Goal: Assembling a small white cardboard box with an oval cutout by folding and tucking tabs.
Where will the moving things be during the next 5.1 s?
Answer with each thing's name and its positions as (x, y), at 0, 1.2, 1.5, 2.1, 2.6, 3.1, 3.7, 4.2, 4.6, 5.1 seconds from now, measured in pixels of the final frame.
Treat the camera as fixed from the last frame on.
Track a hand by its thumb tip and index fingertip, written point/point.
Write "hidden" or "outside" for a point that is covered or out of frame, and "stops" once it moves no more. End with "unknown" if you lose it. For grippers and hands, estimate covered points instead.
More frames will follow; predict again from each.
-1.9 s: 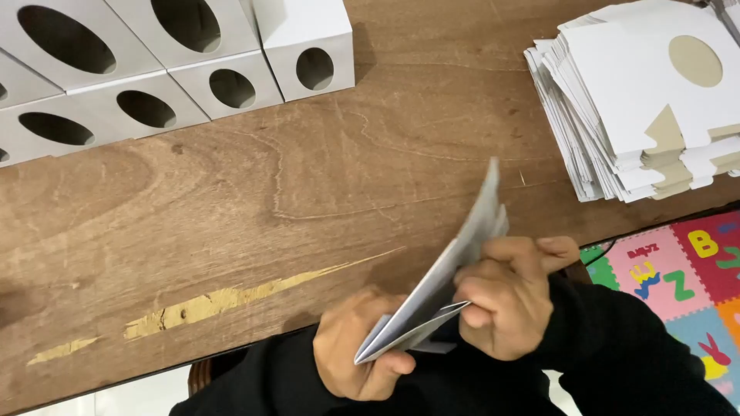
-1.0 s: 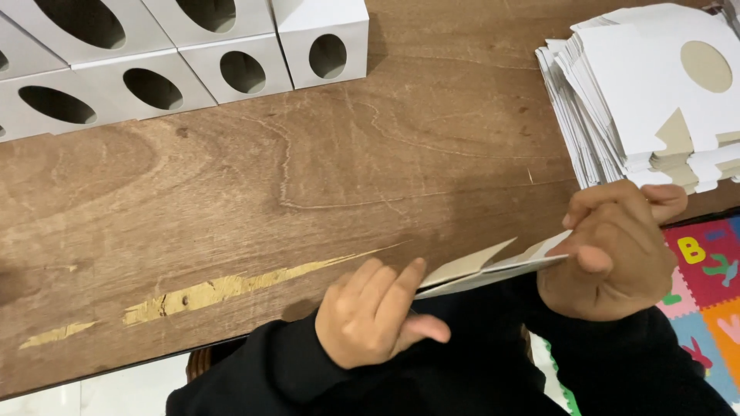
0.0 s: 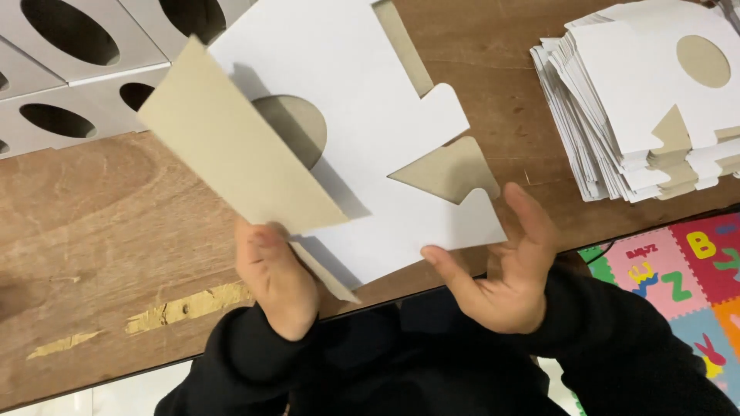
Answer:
white cardboard box blank with oval cutout: (341, 150) (327, 174) (330, 175) (395, 196) (389, 197) (352, 177) (341, 178) (325, 183) (372, 193) (437, 175)
left hand: (254, 233)/(282, 206) (344, 244)/(318, 205) (393, 273)/(361, 227) (419, 297)/(386, 274) (421, 284)/(387, 258) (395, 279)/(344, 282) (396, 274)/(356, 258) (389, 269)/(337, 228) (412, 280)/(355, 233) (411, 358)/(360, 272)
right hand: (430, 249)/(515, 196) (371, 318)/(374, 278) (418, 314)/(403, 261) (448, 280)/(462, 270) (449, 245)/(453, 197) (437, 251)/(453, 278) (437, 252)/(442, 275) (440, 254)/(441, 284) (430, 243)/(440, 196) (496, 192)/(504, 163)

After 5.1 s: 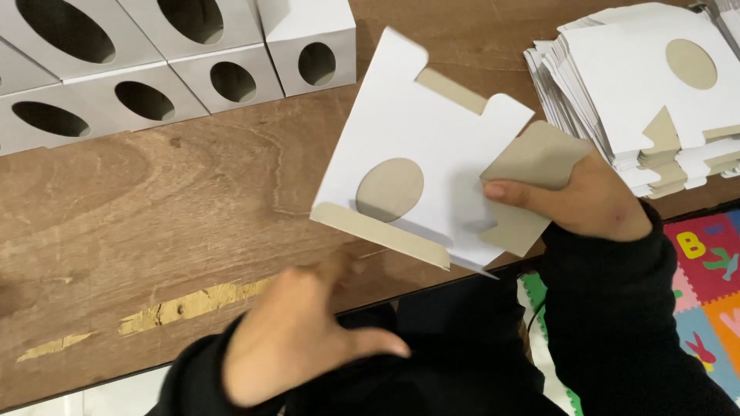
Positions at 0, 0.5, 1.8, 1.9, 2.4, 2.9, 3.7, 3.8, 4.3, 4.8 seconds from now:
white cardboard box blank with oval cutout: (434, 173) (408, 215) (413, 251) (408, 243) (406, 237) (433, 257) (425, 258) (424, 258) (423, 258) (415, 255)
left hand: (409, 354)/(358, 270) (365, 264)/(305, 182) (361, 285)/(356, 243) (353, 281)/(351, 249) (377, 278)/(370, 242) (381, 300)/(410, 282) (399, 300)/(416, 291) (404, 299)/(417, 295) (415, 299)/(417, 294) (408, 300)/(400, 308)
right hand: (492, 189)/(500, 162) (468, 225)/(472, 181) (441, 270)/(433, 279) (449, 273)/(431, 270) (419, 273)/(429, 255) (478, 276)/(456, 249) (451, 277)/(434, 277) (452, 274)/(445, 295) (439, 280)/(443, 303) (417, 293)/(422, 302)

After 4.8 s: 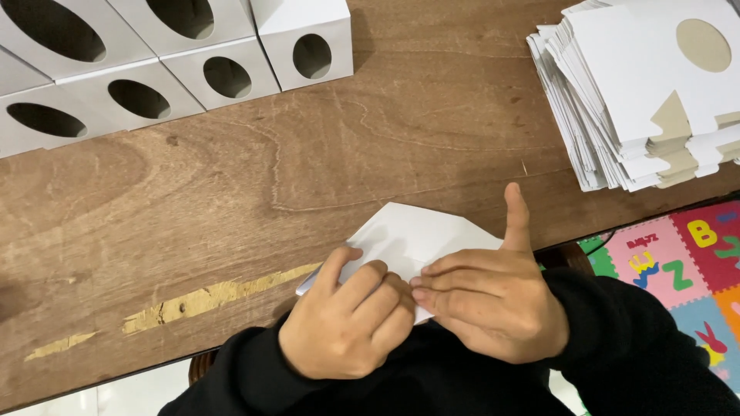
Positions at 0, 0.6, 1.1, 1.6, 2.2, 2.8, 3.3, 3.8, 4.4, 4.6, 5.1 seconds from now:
white cardboard box blank with oval cutout: (410, 254) (414, 275) (410, 269) (400, 282) (403, 280) (384, 212) (304, 241) (312, 245) (305, 215) (290, 218) (311, 192)
left hand: (403, 301)/(396, 308) (405, 325)/(398, 325) (415, 349)/(388, 302) (405, 323)/(368, 303) (350, 305)/(307, 304) (308, 289)/(320, 257) outside/(279, 365) outside/(330, 380) (358, 255)/(354, 223) (340, 246)/(334, 228) (372, 249)/(355, 290)
right hand: (413, 293)/(419, 303) (450, 301)/(440, 304) (456, 287)/(440, 279) (466, 272)/(437, 277) (474, 271)/(465, 256) (522, 257)/(480, 252) (433, 237)/(417, 259) (430, 299)/(413, 271) (419, 257)/(444, 176) (407, 260)/(393, 207) (412, 244)/(420, 174)

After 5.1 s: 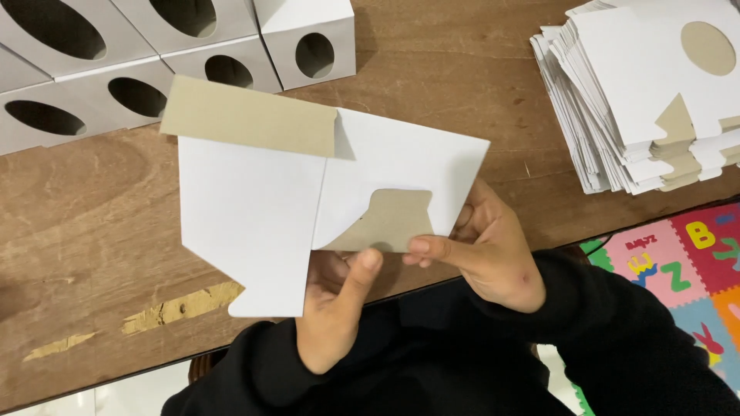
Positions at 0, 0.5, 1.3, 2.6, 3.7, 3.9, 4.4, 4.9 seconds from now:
white cardboard box blank with oval cutout: (314, 194) (308, 185) (318, 161) (306, 203) (308, 229) (338, 200) (347, 206) (336, 207)
left hand: (376, 252)/(358, 293) (364, 244)/(339, 208) (407, 268)/(410, 275) (399, 291)/(390, 315) (403, 335)/(407, 342) (383, 336)/(388, 327) (389, 313)/(393, 316) (397, 307)/(396, 317)
right hand: (416, 248)/(424, 177) (408, 258)/(394, 252) (414, 267)/(412, 293) (417, 306)/(418, 325) (417, 340)/(407, 341) (415, 332)/(403, 321) (420, 356)/(419, 336) (410, 327)/(397, 310)

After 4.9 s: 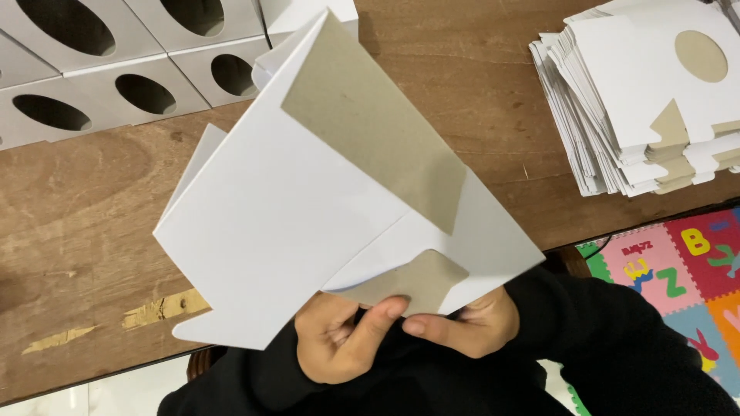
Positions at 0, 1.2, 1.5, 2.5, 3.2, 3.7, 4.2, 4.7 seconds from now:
white cardboard box blank with oval cutout: (341, 202) (369, 196) (358, 237) (340, 191) (374, 170) (357, 192) (476, 139) (366, 152)
left hand: (400, 298)/(399, 309) (407, 294)/(378, 334) (399, 277)/(394, 263) (398, 268)/(341, 308) (380, 266)/(379, 283) (394, 271)/(391, 260) (396, 278)/(398, 262) (291, 219)/(308, 210)
right hand: (411, 320)/(399, 304) (412, 312)/(417, 313) (406, 287)/(396, 265) (405, 294)/(394, 293) (411, 327)/(401, 326) (396, 286)/(385, 288) (399, 284)/(378, 273) (483, 283)/(487, 275)

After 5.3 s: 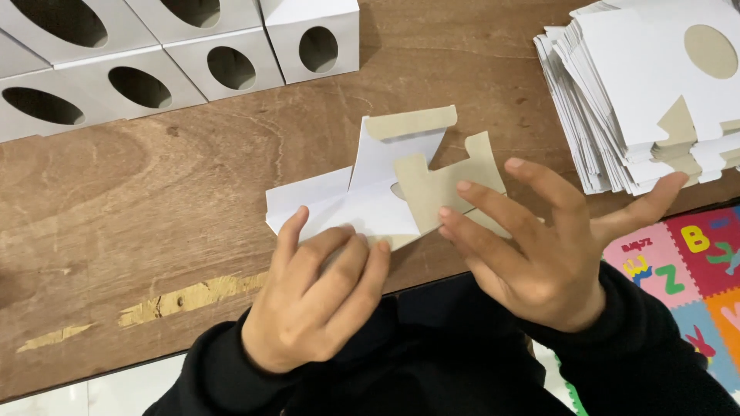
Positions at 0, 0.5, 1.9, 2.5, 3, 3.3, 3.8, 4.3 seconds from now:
white cardboard box blank with oval cutout: (387, 194) (380, 206) (375, 232) (371, 224) (372, 226) (379, 239) (374, 232) (385, 215)
left hand: (368, 249)/(381, 247) (366, 251)/(379, 246) (402, 281)/(397, 280) (395, 254)/(389, 252) (413, 253)/(392, 255) (403, 279)/(412, 278) (378, 274)/(397, 261) (392, 250)/(393, 246)
right hand: (429, 217)/(445, 218) (418, 232)/(430, 224) (410, 264)/(437, 272) (407, 244)/(421, 242) (411, 243)/(420, 252) (433, 276)/(432, 281) (422, 268)/(414, 253) (412, 232)/(420, 235)

